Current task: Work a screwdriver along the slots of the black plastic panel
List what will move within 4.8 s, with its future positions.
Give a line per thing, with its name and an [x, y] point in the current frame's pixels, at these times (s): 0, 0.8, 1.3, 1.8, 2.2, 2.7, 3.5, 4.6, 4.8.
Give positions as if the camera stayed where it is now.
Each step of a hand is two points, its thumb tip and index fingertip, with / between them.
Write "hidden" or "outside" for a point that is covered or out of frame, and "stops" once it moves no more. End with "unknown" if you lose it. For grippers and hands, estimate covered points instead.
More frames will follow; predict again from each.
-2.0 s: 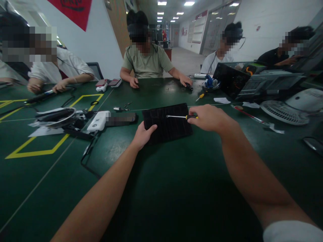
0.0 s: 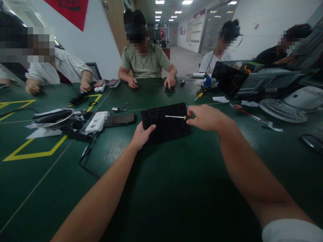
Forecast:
yellow and black screwdriver: [185, 118] [184, 117] [185, 117] [184, 112] [198, 94] [198, 107] [202, 112] [203, 106] [196, 109]
right hand: [189, 121]/[189, 118] [186, 116]/[191, 121] [188, 120]/[190, 118] [188, 116]/[189, 114] [200, 97]/[198, 102] [194, 111]/[195, 113] [195, 112]/[196, 110] [198, 110]/[200, 114] [193, 113]/[195, 116]

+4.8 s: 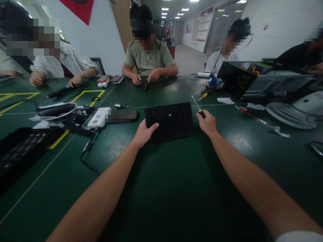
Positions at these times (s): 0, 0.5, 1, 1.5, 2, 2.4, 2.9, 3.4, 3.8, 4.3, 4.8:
yellow and black screwdriver: [199, 110] [201, 96] [193, 113] [189, 115] [188, 115] [188, 114] [191, 113] [191, 112] stops
right hand: [197, 114]/[199, 116] [203, 103]/[203, 99] [198, 117]/[198, 112] [195, 118]/[192, 113] [194, 118]/[192, 113] [196, 117]/[191, 112] [199, 115]/[193, 111] [199, 114]/[193, 110] stops

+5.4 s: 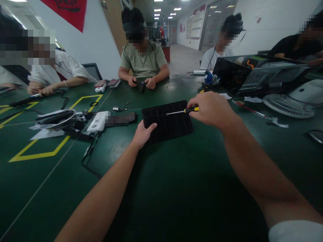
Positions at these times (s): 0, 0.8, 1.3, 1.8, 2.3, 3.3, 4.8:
right hand: [191, 112]/[187, 110] [189, 119]/[189, 113] [192, 117]/[191, 115] [190, 118]/[191, 116] [192, 113]/[188, 111] [191, 114]/[190, 111] [188, 116]/[192, 112]

